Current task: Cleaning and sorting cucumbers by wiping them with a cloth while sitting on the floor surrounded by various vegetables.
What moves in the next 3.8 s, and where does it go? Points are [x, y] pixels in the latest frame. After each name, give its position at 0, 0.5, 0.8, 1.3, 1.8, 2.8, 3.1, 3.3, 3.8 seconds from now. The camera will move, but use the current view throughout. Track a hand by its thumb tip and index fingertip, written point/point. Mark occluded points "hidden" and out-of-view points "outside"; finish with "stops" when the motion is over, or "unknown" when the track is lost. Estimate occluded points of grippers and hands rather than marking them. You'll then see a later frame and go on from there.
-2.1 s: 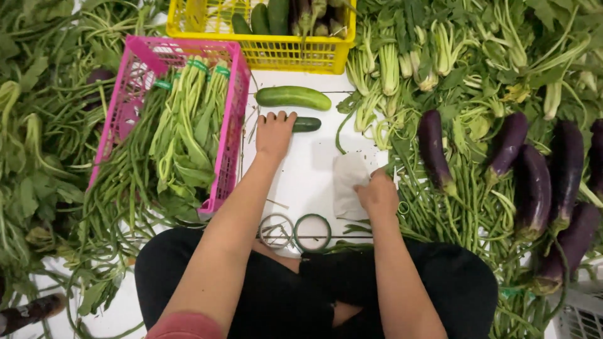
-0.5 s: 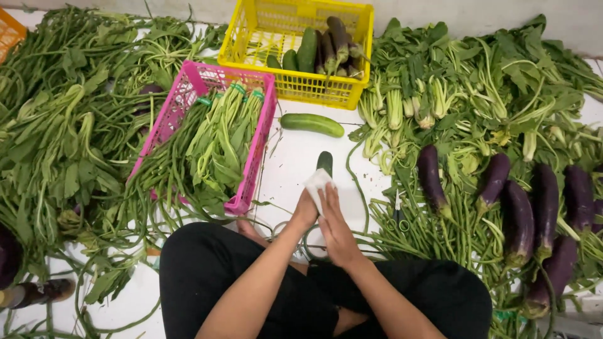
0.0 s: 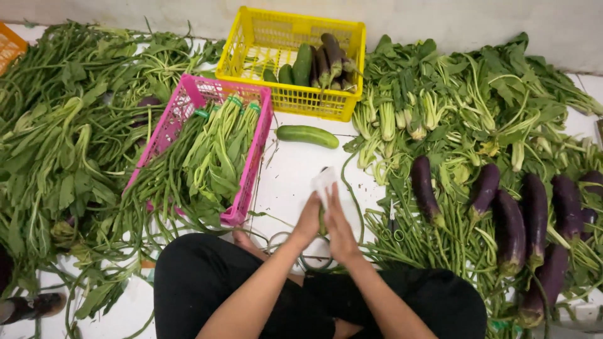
dark green cucumber: [323, 202] [336, 204] [324, 185] [326, 191] [332, 196] [343, 215] [333, 218] [345, 214] [333, 190]
white wiping cloth: [327, 186] [324, 188] [322, 189] [328, 202] [332, 205] hidden hidden hidden [343, 207]
left hand: [318, 194]/[334, 197] [345, 222]/[338, 190] [334, 218]/[323, 194] [321, 214]/[310, 196] [325, 216]/[313, 193] [346, 228]/[332, 190] [339, 230]/[331, 187] [347, 229]/[336, 191] [335, 200]/[319, 182]
right hand: [327, 211]/[325, 187] [352, 185]/[350, 166] [322, 209]/[312, 188] [314, 216]/[305, 197] [317, 221]/[312, 203] [356, 198]/[356, 205] [339, 203]/[337, 213] [364, 193]/[357, 197] [350, 193]/[344, 188]

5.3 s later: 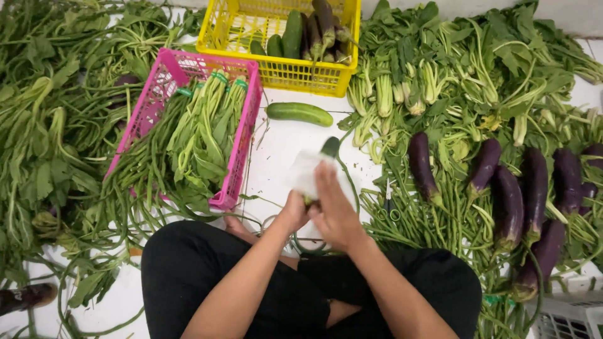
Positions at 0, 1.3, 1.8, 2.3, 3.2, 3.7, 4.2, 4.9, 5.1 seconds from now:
dark green cucumber: [319, 169] [318, 168] [321, 169] [337, 176] [332, 174] [327, 181] [323, 184] [334, 177] [340, 181]
white wiping cloth: [316, 177] [325, 179] [338, 184] [356, 182] [328, 175] [331, 176] [327, 179] [331, 172] [349, 160]
left hand: [316, 175]/[325, 197] [310, 168]/[313, 158] [325, 177]/[312, 153] [325, 180]/[310, 161] [328, 194]/[323, 193] [320, 199]/[308, 200] [317, 197]/[306, 195] [330, 190]/[316, 186] [333, 189]/[324, 188]
right hand: [311, 206]/[315, 169] [325, 193]/[329, 172] [363, 179]/[329, 171] [383, 169]/[342, 163] [330, 194]/[318, 175] [322, 197]/[314, 176] [322, 199]/[315, 176] [360, 168]/[343, 166] [365, 164]/[351, 161]

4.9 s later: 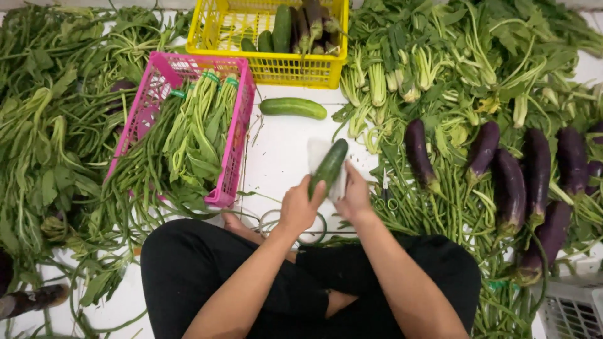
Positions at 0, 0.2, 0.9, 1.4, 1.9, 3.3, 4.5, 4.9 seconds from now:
dark green cucumber: [328, 169] [334, 173] [307, 169] [329, 179] [338, 180] [319, 173] [325, 168] [327, 169]
white wiping cloth: [326, 165] [344, 151] [307, 165] [340, 142] [337, 148] [311, 169] [343, 167] [344, 156]
left hand: [324, 183]/[311, 180] [326, 182]/[319, 181] [308, 173]/[307, 163] [324, 178]/[323, 168] [331, 184]/[328, 169] [319, 190]/[314, 198] [311, 171]/[323, 177] [312, 170]/[315, 162]
right hand: [355, 160]/[338, 159] [360, 155]/[346, 153] [311, 179]/[313, 156] [340, 158]/[343, 145] [362, 151]/[353, 150] [319, 186]/[311, 169] [363, 169]/[339, 158] [347, 177]/[344, 161]

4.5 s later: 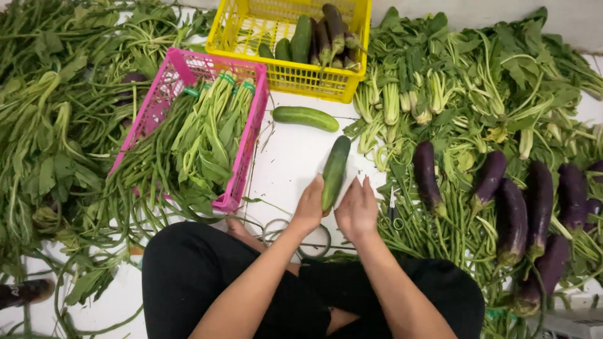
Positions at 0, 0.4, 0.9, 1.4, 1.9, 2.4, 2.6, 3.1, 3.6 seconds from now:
dark green cucumber: [334, 174] [336, 176] [327, 195] [342, 180] [295, 154] [312, 159] [318, 165] [317, 166] [324, 167]
white wiping cloth: [355, 176] [356, 164] [334, 164] [358, 161] [352, 184] [351, 196] stops
left hand: [319, 177]/[330, 183] [322, 176]/[323, 168] [320, 181]/[327, 190] [332, 179]/[334, 172] [284, 159]/[293, 150] [300, 163]/[306, 151] [307, 165]/[312, 156] [308, 168]/[312, 158] [318, 170]/[316, 160]
right hand: [371, 179]/[347, 165] [354, 185]/[351, 169] [324, 183]/[326, 156] [352, 164]/[363, 151] [374, 163]/[368, 167] [384, 165]/[368, 170] [370, 167]/[352, 169] [358, 170]/[341, 161] [345, 171]/[341, 159]

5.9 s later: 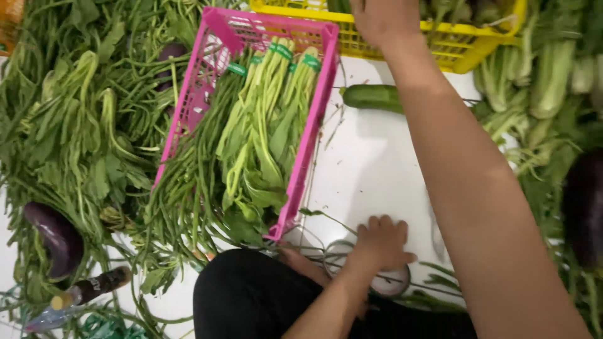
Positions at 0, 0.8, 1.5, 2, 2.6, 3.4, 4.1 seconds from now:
light green cucumber: [386, 99] [386, 99] [386, 99] [386, 99] [372, 108] [386, 227] [425, 252]
white wiping cloth: [440, 226] [450, 225] [443, 206] [433, 212] [429, 215] [438, 204] [454, 191]
left hand: [409, 257]/[396, 239] [393, 228]/[397, 219] [376, 249]/[381, 237] [380, 217]/[385, 204] [351, 119]/[372, 93] [387, 239]/[375, 205] [419, 265]/[422, 230]

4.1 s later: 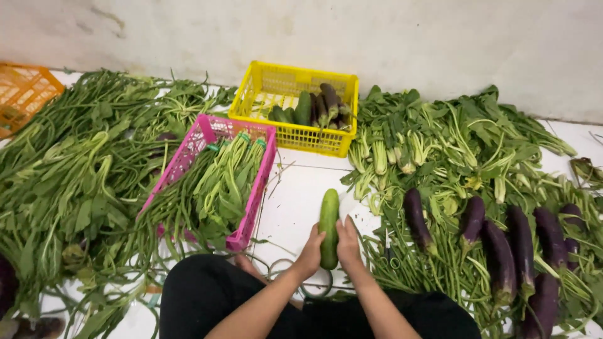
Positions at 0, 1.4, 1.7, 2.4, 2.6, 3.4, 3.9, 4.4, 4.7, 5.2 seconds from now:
light green cucumber: [329, 228] [322, 224] [319, 216] [333, 229] [322, 218] [323, 222] [336, 229] [320, 232] [333, 222] [321, 225]
white wiping cloth: [350, 210] [332, 208] [332, 236] [348, 200] [321, 216] [331, 230] [362, 212] [344, 216] [346, 199] [328, 203]
left hand: [325, 231]/[327, 218] [322, 215]/[319, 215] [317, 217]/[314, 212] [329, 231]/[330, 218] [316, 237]/[322, 234] [326, 247]/[310, 217] [334, 246]/[319, 212] [321, 247]/[310, 210] [332, 239]/[315, 209] [329, 237]/[320, 216]
right hand: [339, 220]/[346, 217] [334, 210]/[335, 197] [314, 241]/[324, 220] [348, 205]/[355, 186] [318, 233]/[310, 219] [315, 239]/[308, 223] [350, 211]/[348, 216] [320, 228]/[314, 221] [351, 209]/[345, 199] [332, 217]/[323, 203]

